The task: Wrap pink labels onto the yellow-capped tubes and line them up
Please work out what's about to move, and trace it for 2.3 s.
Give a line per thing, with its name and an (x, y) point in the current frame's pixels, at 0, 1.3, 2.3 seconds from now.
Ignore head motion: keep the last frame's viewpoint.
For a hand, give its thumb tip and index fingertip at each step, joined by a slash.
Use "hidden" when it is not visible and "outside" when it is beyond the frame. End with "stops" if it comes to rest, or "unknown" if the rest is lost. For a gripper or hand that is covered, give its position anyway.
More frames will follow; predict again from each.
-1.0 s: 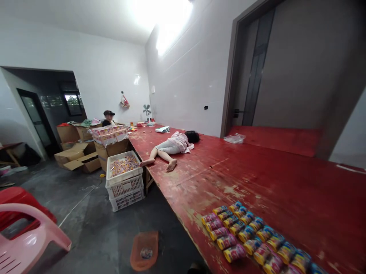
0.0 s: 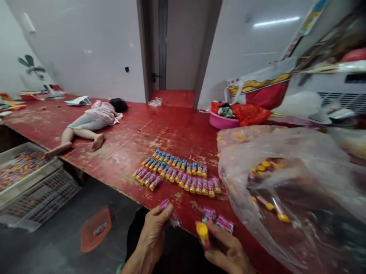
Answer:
pink label sleeve: (169, 212) (172, 211) (186, 221)
left hand: (173, 204)/(174, 205) (180, 213)/(180, 211) (195, 239)/(194, 226)

